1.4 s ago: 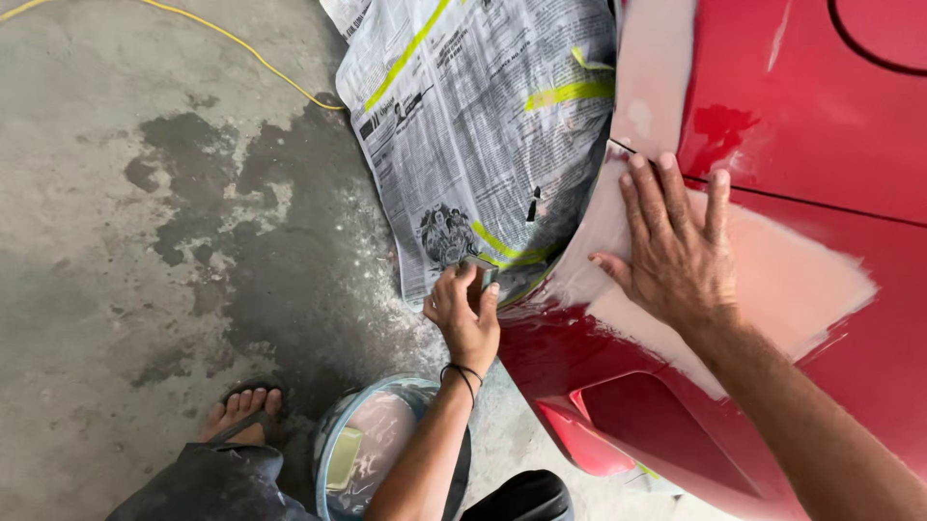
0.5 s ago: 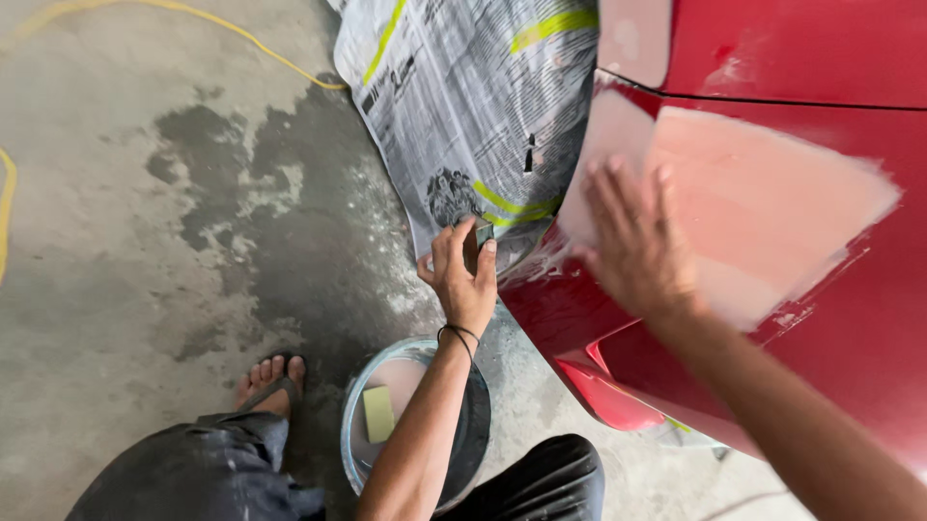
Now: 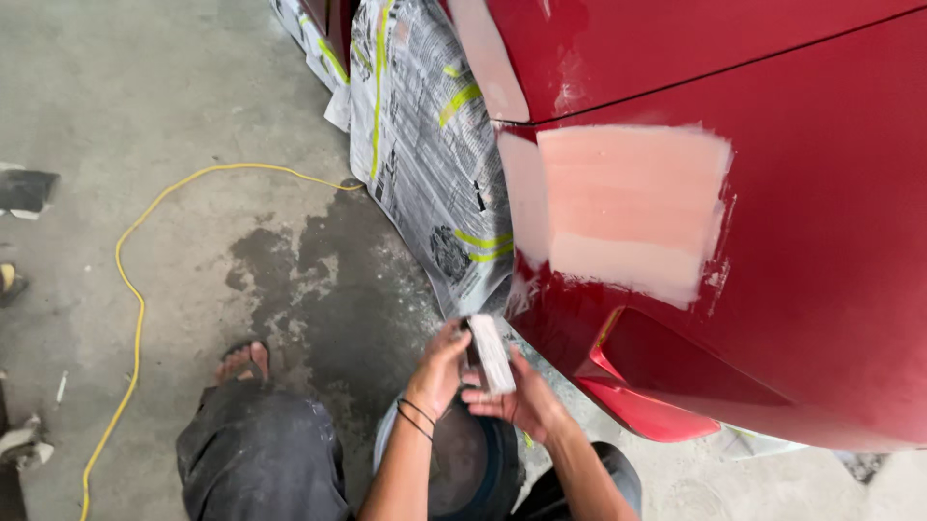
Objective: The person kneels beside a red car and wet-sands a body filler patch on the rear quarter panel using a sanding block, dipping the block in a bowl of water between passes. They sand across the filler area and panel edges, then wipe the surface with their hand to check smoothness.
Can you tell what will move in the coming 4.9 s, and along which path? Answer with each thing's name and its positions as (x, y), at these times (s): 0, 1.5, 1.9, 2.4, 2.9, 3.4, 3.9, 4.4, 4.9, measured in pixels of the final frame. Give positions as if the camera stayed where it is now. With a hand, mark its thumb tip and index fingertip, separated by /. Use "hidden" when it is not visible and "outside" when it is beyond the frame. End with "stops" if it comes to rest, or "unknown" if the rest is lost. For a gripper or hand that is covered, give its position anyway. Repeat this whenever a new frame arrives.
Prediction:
sanding block wrapped in sandpaper: (488, 355) (487, 424) (503, 380) (590, 224) (587, 218) (656, 224) (721, 233) (700, 280) (596, 269)
left hand: (470, 329)/(476, 314) (377, 409)/(372, 406) (405, 376)/(394, 372) (655, 135)/(685, 142) (425, 346)/(440, 330) (414, 321)/(434, 303) (416, 327)/(427, 317) (415, 326)/(425, 314) (403, 314)/(423, 299)
right hand: (517, 341)/(484, 346) (499, 428)/(522, 422) (520, 368)/(548, 376) (583, 223)/(627, 231) (607, 203)/(640, 217) (645, 216)/(678, 221) (683, 223)/(719, 236) (657, 268)/(686, 281) (592, 265)/(627, 278)

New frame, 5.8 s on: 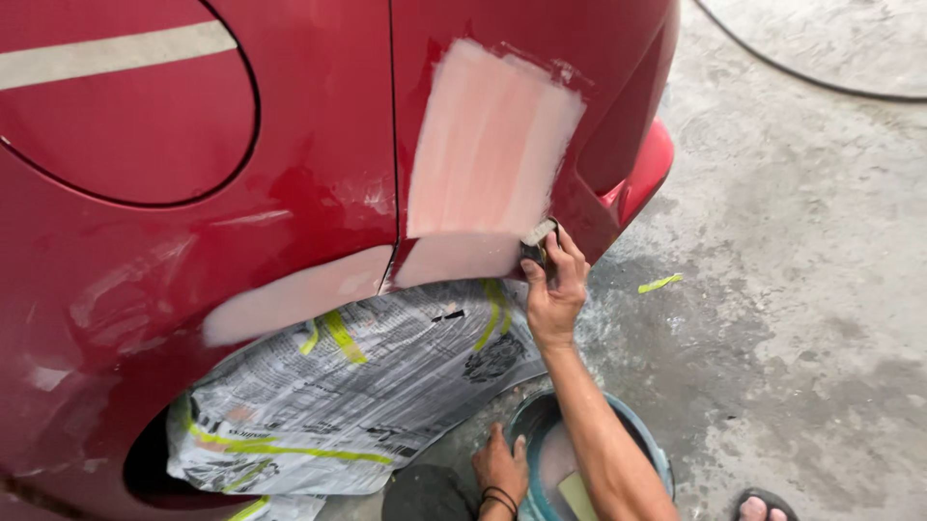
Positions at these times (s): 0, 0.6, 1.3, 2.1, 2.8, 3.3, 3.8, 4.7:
sanding block wrapped in sandpaper: (540, 245) (511, 244) (508, 236) (583, 68) (482, 176) (480, 64) (497, 30) (496, 85)
left hand: (523, 435)/(499, 420) (523, 440)/(498, 424) (523, 441)/(501, 425) (522, 434)/(499, 422) (522, 431)/(495, 413) (536, 424)/(511, 383) (552, 409)/(535, 400) (556, 414)/(542, 406)
right hand: (535, 227)/(554, 199) (521, 242)/(510, 218) (516, 245)/(510, 229) (558, 119)/(578, 79) (478, 192)/(490, 150) (495, 126)/(479, 83) (514, 100)/(500, 61) (504, 113)/(500, 78)

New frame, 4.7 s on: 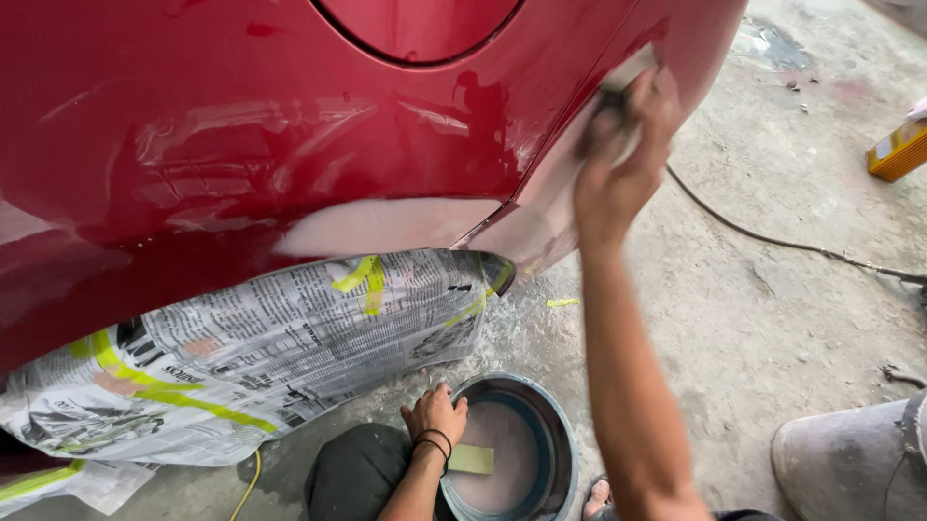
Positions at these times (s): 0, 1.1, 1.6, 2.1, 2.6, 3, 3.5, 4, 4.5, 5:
sanding block wrapped in sandpaper: (623, 98) (550, 241) (543, 246) (571, 218) (650, 109) (633, 138) (606, 146) (562, 149) (532, 171) (553, 156)
left hand: (464, 400)/(448, 391) (457, 401)/(442, 394) (456, 401)/(440, 390) (449, 408)/(432, 401) (445, 415)/(429, 409) (435, 419)/(419, 411) (432, 416)/(413, 406) (434, 411)/(411, 400) (435, 412)/(415, 402) (453, 407)/(435, 398)
right hand: (616, 126)/(630, 94) (545, 217)/(552, 217) (538, 230)/(541, 234) (550, 219)/(562, 215) (623, 134)/(642, 113) (594, 175)/(618, 152) (575, 184)/(603, 158) (558, 178)/(579, 146) (537, 198)/(550, 158) (573, 159)/(586, 122)

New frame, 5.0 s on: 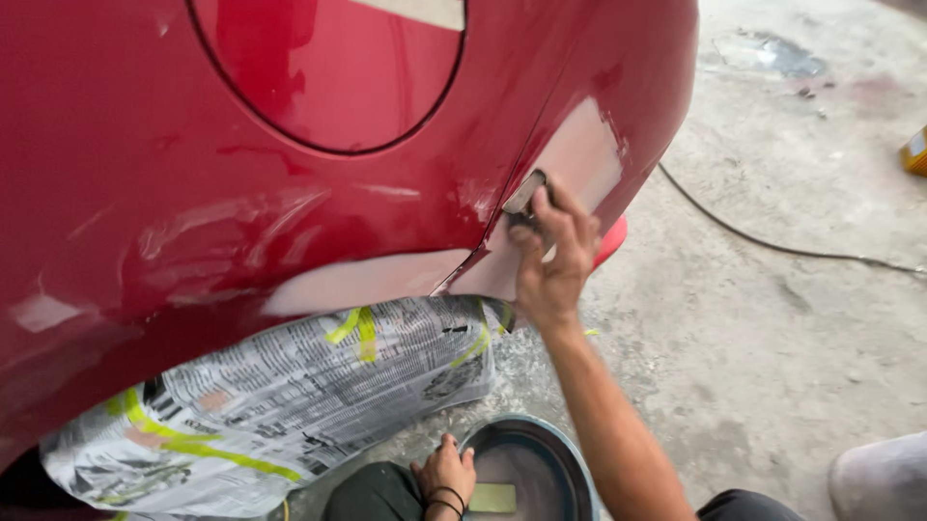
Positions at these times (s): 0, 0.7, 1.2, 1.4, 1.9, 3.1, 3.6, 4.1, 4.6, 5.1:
sanding block wrapped in sandpaper: (527, 203) (580, 144) (536, 223) (583, 157) (615, 101) (588, 171) (632, 142) (594, 195) (547, 262) (539, 285)
left hand: (473, 449)/(455, 441) (479, 447)/(463, 439) (480, 446)/(465, 440) (480, 447)/(465, 441) (484, 449)/(467, 439) (472, 451)/(455, 443) (465, 451)/(447, 443) (455, 460)/(435, 452) stops
right hand: (547, 203)/(552, 170) (574, 169)/(583, 148) (538, 225)/(557, 199) (575, 178)/(590, 154) (594, 128)/(619, 100) (578, 177)/(591, 164) (607, 170)/(623, 155) (576, 214)/(598, 195) (538, 269)/(549, 253) (520, 277)/(520, 265)

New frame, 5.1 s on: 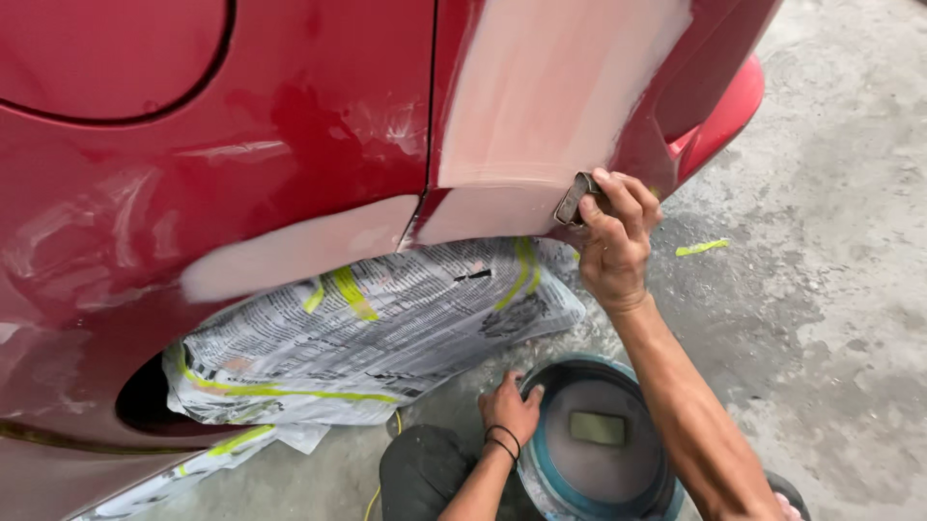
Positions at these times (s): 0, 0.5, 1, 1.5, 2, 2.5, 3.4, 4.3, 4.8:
sanding block wrapped in sandpaper: (582, 201) (562, 135) (638, 50) (626, 74) (530, 171) (563, 175) (537, 117) (581, 93) (563, 109)
left hand: (540, 392)/(521, 379) (540, 383)/(519, 371) (518, 408)/(498, 393) (519, 387)/(500, 365) (523, 391)/(504, 371) (522, 391)/(507, 363) (554, 371)/(547, 344) (560, 376)/(548, 352) (559, 377)/(546, 355)
right hand: (557, 193)/(550, 179) (577, 156)/(565, 136) (621, 84)/(645, 42) (606, 133)/(624, 95) (567, 202)/(557, 185) (559, 183)/(561, 159) (548, 120)/(542, 86) (584, 23)/outside (555, 83)/(594, 57)

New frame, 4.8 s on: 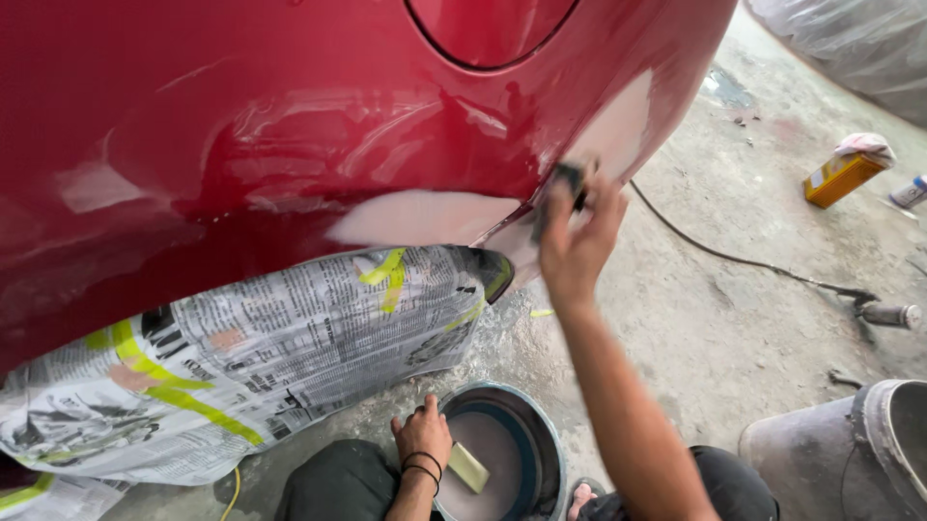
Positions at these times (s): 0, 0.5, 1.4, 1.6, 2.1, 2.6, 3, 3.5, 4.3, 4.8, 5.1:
sanding block wrapped in sandpaper: (562, 192) (602, 145) (605, 121) (538, 204) (536, 204) (569, 258) (619, 229) (550, 154) (556, 164) (558, 224) (566, 127)
left hand: (444, 415)/(432, 395) (441, 415)/(428, 397) (436, 415)/(423, 395) (436, 415)/(422, 394) (439, 415)/(421, 379) (466, 473)/(451, 467) (523, 329)/(493, 333) (498, 120)/(542, 97) (507, 144)/(553, 109) (496, 144)/(547, 107) (503, 150)/(550, 111)
right hand: (567, 175)/(589, 169) (590, 147)/(605, 141) (586, 152)/(596, 141) (547, 214)/(559, 187) (543, 206)/(556, 181) (571, 273)/(591, 245) (602, 242)/(623, 221) (531, 183)/(559, 146) (554, 194)/(564, 172) (544, 219)/(550, 205) (551, 178)/(553, 156)

